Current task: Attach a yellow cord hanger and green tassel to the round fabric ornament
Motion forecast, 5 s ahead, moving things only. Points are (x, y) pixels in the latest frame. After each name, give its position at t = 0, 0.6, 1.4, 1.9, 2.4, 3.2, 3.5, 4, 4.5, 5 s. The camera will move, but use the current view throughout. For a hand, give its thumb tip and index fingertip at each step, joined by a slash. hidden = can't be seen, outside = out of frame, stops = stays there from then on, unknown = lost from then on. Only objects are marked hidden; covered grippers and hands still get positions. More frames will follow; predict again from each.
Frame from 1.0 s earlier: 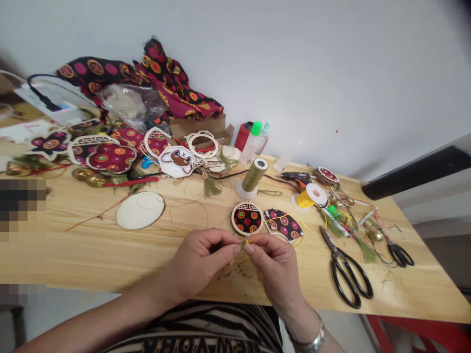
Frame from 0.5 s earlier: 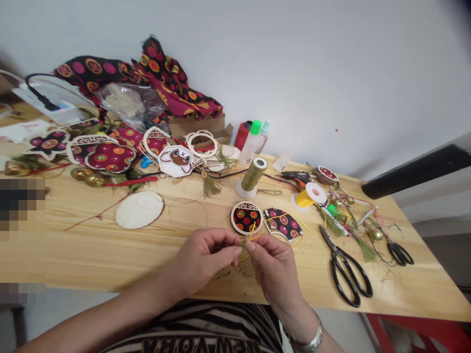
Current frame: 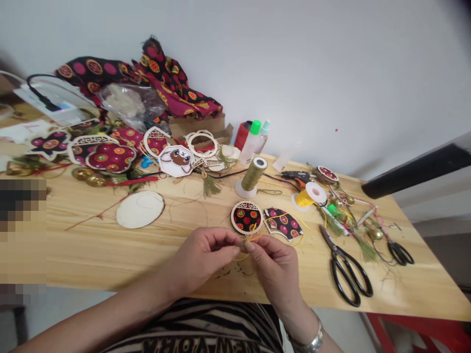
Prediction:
green tassel with knotted yellow cord: (244, 243) (245, 245) (243, 237) (240, 236) (239, 236) (246, 254) (243, 246) (241, 239) (241, 236) (249, 255)
left hand: (239, 252)/(247, 251) (243, 250)/(249, 252) (233, 245)/(243, 248) (231, 241)/(235, 250) (230, 242)/(232, 251) (235, 256)/(238, 270) (234, 248)/(236, 260) (232, 243)/(234, 255) (233, 242)/(235, 254) (239, 257)/(239, 270)
right hand: (246, 244)/(243, 249) (247, 246)/(242, 252) (244, 246)/(241, 241) (240, 252)/(236, 261) (240, 258)/(233, 267) (246, 241)/(241, 250) (245, 250)/(242, 259) (243, 258)/(245, 275) (250, 260)/(243, 268) (245, 241)/(242, 249)

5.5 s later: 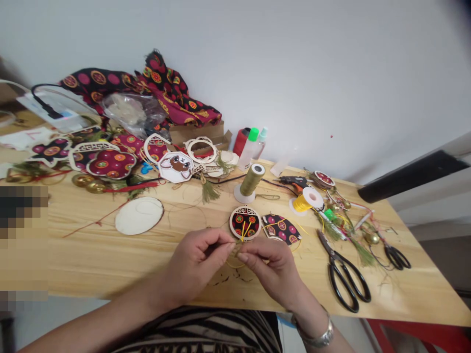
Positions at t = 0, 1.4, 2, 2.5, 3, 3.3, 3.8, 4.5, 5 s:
green tassel with knotted yellow cord: (239, 244) (227, 289) (183, 283) (190, 278) (158, 288) (194, 261) (216, 233) (230, 236) (231, 231)
fan-shaped patterned fabric piece: (281, 228) (260, 239) (260, 247) (252, 256) (275, 250) (287, 231) stops
fan-shaped wooden frame: (278, 232) (274, 233) (268, 228) stops
loose length of yellow cord: (235, 265) (235, 265) (235, 265) (235, 265) (235, 265) (235, 265) (236, 269) (282, 194) (274, 189)
left hand: (232, 245)/(235, 257) (220, 283)/(222, 288) (183, 275)/(183, 290) (192, 269)/(192, 285) (162, 270)/(152, 291) (195, 252)/(190, 269) (211, 234)/(212, 239) (226, 238)/(225, 247) (231, 233)/(232, 244)
right hand: (241, 255)/(235, 264) (247, 270)/(237, 275) (253, 258)/(254, 227) (242, 276)/(254, 228) (269, 234)/(269, 228) (284, 220)/(291, 210) (245, 263)/(246, 256) (285, 210)/(274, 201) (230, 255)/(233, 224)

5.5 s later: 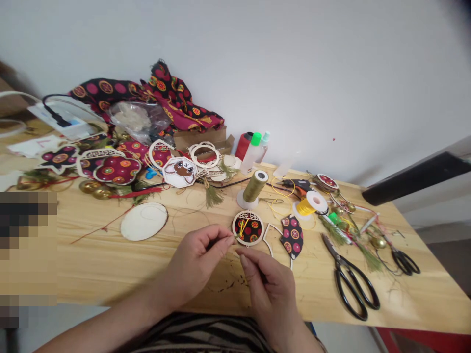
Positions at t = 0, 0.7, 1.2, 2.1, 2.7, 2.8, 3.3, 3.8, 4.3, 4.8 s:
green tassel with knotted yellow cord: (237, 236) (251, 272) (241, 243) (245, 243) (246, 248) (245, 248) (246, 248) (248, 247) (248, 246) (242, 241)
left hand: (234, 239)/(234, 250) (245, 272)/(243, 287) (236, 243)/(237, 253) (237, 250)/(241, 255) (216, 215)/(223, 195) (232, 226)/(240, 216) (248, 247)/(239, 267) (249, 251)/(242, 261) (247, 250)/(240, 261) (240, 244)/(239, 251)
right hand: (246, 262)/(233, 255) (256, 255)/(242, 262) (243, 254)/(242, 248) (244, 245)/(245, 247) (251, 246)/(251, 247) (249, 248)/(250, 248) (245, 252)/(245, 253) (249, 248)/(250, 250) (249, 249)/(251, 251) (243, 258)/(240, 263)

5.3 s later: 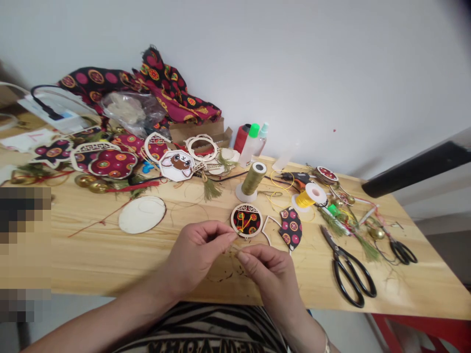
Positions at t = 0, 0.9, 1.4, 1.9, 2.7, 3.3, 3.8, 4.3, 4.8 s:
green tassel with knotted yellow cord: (239, 233) (250, 277) (239, 237) (237, 236) (247, 286) (239, 238) (238, 238) (247, 284) (238, 237)
left hand: (236, 236)/(236, 244) (245, 276)/(252, 285) (235, 241)/(237, 247) (233, 238)/(233, 250) (239, 283)/(245, 299) (235, 240)/(234, 250) (233, 242)/(234, 253) (239, 280)/(247, 297) (232, 241)/(234, 249)
right hand: (239, 255)/(237, 266) (248, 252)/(247, 261) (243, 263)/(234, 270) (244, 265)/(237, 279) (257, 260)/(244, 267) (248, 260)/(243, 273) (245, 265)/(241, 276) (253, 259)/(245, 272) (246, 260)/(245, 277)

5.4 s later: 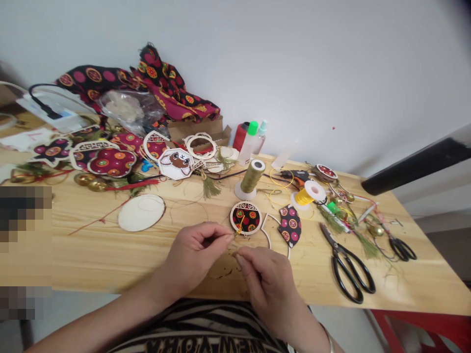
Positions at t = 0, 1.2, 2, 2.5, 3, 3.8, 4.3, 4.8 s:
green tassel with knotted yellow cord: (237, 233) (231, 218) (231, 212) (229, 210) (221, 200) (220, 205) (229, 212) (235, 214)
large black scissors: (347, 262) (347, 262) (342, 262) hidden hidden (315, 264) (338, 259) (342, 256)
left hand: (231, 237)/(234, 245) (232, 223)/(228, 229) (232, 216)/(229, 223) (228, 213)/(226, 219) (220, 205)/(218, 208) (219, 209)/(218, 211) (230, 217)/(228, 225) (234, 218)/(233, 226)
right hand: (243, 260)/(235, 268) (270, 245)/(266, 223) (349, 269)/(349, 257) unknown

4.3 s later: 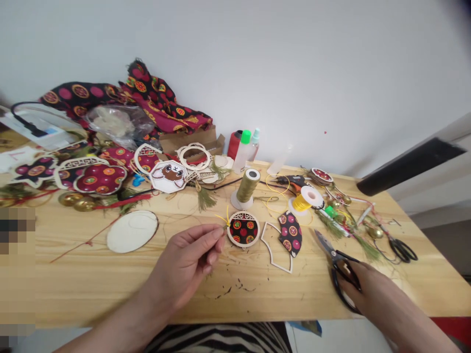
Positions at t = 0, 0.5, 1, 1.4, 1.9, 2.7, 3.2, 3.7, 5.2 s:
green tassel with knotted yellow cord: (225, 227) (231, 229) (228, 230) (227, 231) (238, 264) (244, 276) (240, 262) (240, 257) (238, 252)
left hand: (226, 233)/(224, 241) (231, 233)/(229, 242) (226, 235)/(227, 244) (228, 236)/(231, 241) (241, 272)/(243, 285) (238, 276)/(244, 285) (237, 263)/(241, 277) (234, 259)/(241, 264) (230, 256)/(238, 262)
right hand: (341, 272)/(342, 277) (315, 253)/(307, 249) (232, 266)/(226, 277) (234, 280)/(229, 290) (244, 280)/(239, 289) (231, 255)/(238, 262) (248, 253)/(241, 264) (248, 260)/(241, 269) (246, 256)/(237, 259)

